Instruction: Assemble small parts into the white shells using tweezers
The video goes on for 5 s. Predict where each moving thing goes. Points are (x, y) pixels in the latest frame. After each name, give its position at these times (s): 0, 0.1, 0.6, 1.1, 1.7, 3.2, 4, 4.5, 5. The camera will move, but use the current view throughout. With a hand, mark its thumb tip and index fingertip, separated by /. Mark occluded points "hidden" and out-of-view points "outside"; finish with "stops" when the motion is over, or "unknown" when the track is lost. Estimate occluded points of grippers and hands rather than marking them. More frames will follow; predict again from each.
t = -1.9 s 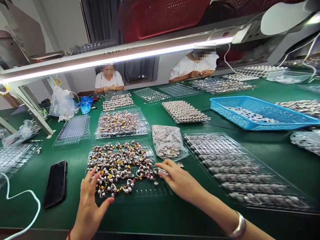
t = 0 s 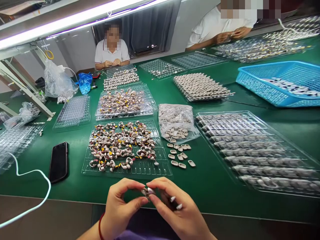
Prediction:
white-tipped tweezers: (173, 203) (175, 203) (173, 204) (178, 217) (179, 204) (172, 204) (169, 196) (165, 193) (165, 196)
white ear-clip earbud with wiring: (147, 191) (147, 192) (147, 192) (147, 198) (148, 199) (149, 195) (148, 196) (146, 194) (145, 197)
left hand: (148, 198)/(145, 189) (147, 196)/(145, 190) (146, 195)/(147, 187) (146, 203)/(151, 190) (144, 201)/(148, 185) (142, 197)/(151, 192) (146, 200)/(152, 193) (146, 198)/(145, 194) (148, 203)/(145, 201)
right hand: (150, 196)/(147, 190) (151, 195)/(146, 190) (150, 194)/(148, 193) (153, 201)/(147, 199) (152, 196)/(149, 198) (154, 197)/(150, 201) (144, 200)/(148, 198) (142, 196)/(148, 200) (143, 197)/(148, 205)

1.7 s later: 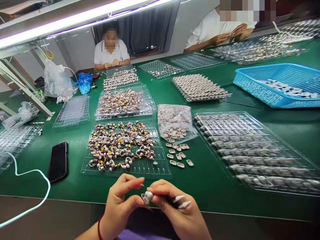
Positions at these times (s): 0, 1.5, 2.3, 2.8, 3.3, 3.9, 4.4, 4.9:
white-tipped tweezers: (178, 203) (171, 202) (168, 195) (164, 192) (164, 194) (165, 199) (165, 194) (165, 188)
white ear-clip earbud with wiring: (147, 197) (149, 194) (148, 194) (146, 193) (145, 196) (146, 198) (150, 198) (140, 191)
left hand: (144, 200)/(147, 184) (141, 197)/(150, 191) (145, 199)/(151, 192) (145, 197)/(145, 193) (148, 202)/(145, 200) (147, 202)/(147, 205) (151, 214)/(150, 198) (139, 191)/(144, 188)
right hand: (151, 195)/(149, 197) (153, 196)/(149, 200) (144, 198)/(147, 197) (141, 195)/(148, 199) (142, 196)/(148, 204) (148, 200)/(149, 206) (149, 200)/(149, 198) (149, 190)/(144, 179)

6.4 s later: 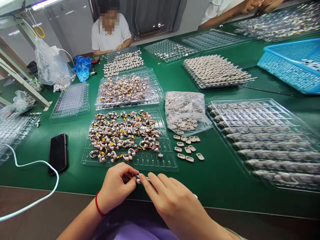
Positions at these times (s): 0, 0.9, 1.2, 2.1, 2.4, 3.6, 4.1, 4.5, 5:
white-tipped tweezers: (155, 183) (156, 189) (162, 208) (180, 218) (186, 217) (158, 187) stops
white ear-clip earbud with wiring: (138, 179) (140, 185) (145, 194) (156, 197) (158, 199) (144, 185) stops
left hand: (136, 178)/(140, 176) (136, 182)/(141, 180) (146, 193)/(143, 181) (156, 195)/(147, 192) (157, 199)/(147, 188) (146, 187)/(143, 183) stops
right hand: (154, 187)/(141, 176) (162, 182)/(145, 178) (160, 190)/(145, 193) (165, 196)/(157, 202) (164, 199)/(157, 198) (167, 194)/(153, 183) stops

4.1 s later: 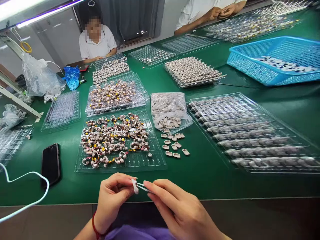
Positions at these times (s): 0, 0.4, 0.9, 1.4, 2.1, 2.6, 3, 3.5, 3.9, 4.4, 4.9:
white-tipped tweezers: (146, 188) (146, 188) (146, 188) (147, 188) (188, 161) (188, 167) (169, 198) (168, 197) (168, 197) (165, 193) (164, 191)
white ear-clip earbud with wiring: (135, 187) (135, 187) (135, 187) (134, 186) (132, 185) (136, 187) (138, 190) (140, 192) (143, 189) stops
white oval shell cover: (177, 155) (177, 155) (177, 155) (177, 155) (177, 155) (172, 160) (146, 193) (144, 191) (144, 191) (142, 190) (141, 191)
left hand: (136, 189)/(134, 187) (135, 189)/(134, 187) (135, 189)/(134, 188) (135, 188)/(132, 186) (134, 185)/(130, 184) (138, 188)/(133, 186) (141, 192)/(135, 188) (142, 194)/(138, 189) (144, 196)/(140, 187) (144, 195)/(141, 187) (142, 196)/(141, 191)
right hand: (156, 194)/(143, 184) (155, 194)/(143, 185) (155, 193)/(143, 184) (156, 193)/(144, 185) (176, 160)/(171, 155) (174, 163)/(169, 162) (148, 193)/(144, 192) (147, 194)/(142, 191) (148, 191)/(144, 190) (145, 190)/(142, 192) (143, 191)/(141, 193)

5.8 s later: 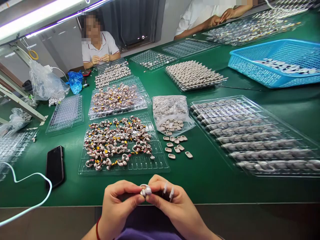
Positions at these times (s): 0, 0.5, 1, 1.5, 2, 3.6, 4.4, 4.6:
white-tipped tweezers: (167, 193) (170, 198) (166, 190) (167, 206) (171, 204) (215, 93) (156, 167) (159, 178)
white ear-clip earbud with wiring: (146, 191) (147, 197) (150, 194) (157, 204) (153, 197) (206, 95) hidden hidden
white oval shell cover: (143, 193) (144, 200) (144, 198) (151, 199) (151, 193) hidden hidden hidden
white ear-clip earbud with wiring: hidden hidden hidden hidden hidden (144, 146) (144, 157) (142, 170)
left hand: (145, 198)/(144, 193) (147, 202)/(146, 201) (145, 198)/(146, 196) (154, 228)/(147, 186) (153, 205)/(149, 182) (146, 177)/(144, 166) (138, 184)/(142, 181) (146, 185)/(143, 173)
right hand: (144, 195)/(144, 198) (145, 199)/(146, 207) (146, 197)/(147, 195) (153, 202)/(144, 206) (153, 192)/(146, 195) (200, 94)/(200, 91) (154, 160)/(143, 161) (149, 171)/(142, 171)

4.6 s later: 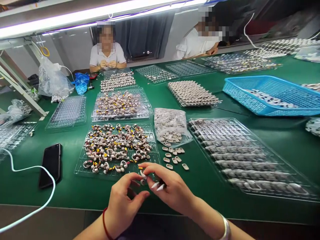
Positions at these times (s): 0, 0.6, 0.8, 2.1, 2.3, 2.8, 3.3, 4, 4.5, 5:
white-tipped tweezers: (159, 185) (169, 194) (172, 197) (182, 223) (187, 230) (180, 199) (172, 203) (163, 213) (167, 195) (167, 192)
white ear-clip earbud with wiring: (143, 176) (145, 191) (145, 192) (149, 203) (150, 208) (148, 189) (144, 186) (146, 190) (149, 192) (151, 198)
left hand: (144, 192)/(142, 179) (143, 193)/(144, 187) (144, 195)/(144, 190) (142, 203)/(151, 197) (147, 211)/(153, 206) (147, 194)/(149, 191) (144, 190)/(142, 186) (147, 195)/(145, 192) (142, 194)/(149, 191) (144, 200)/(154, 197)
right hand: (150, 177)/(144, 177) (150, 192)/(143, 188) (149, 193)/(146, 192) (155, 205)/(151, 210) (154, 208)/(151, 216) (153, 187)/(150, 189) (149, 194)/(148, 190) (152, 193)/(145, 190) (152, 194)/(150, 198) (147, 200)/(152, 197)

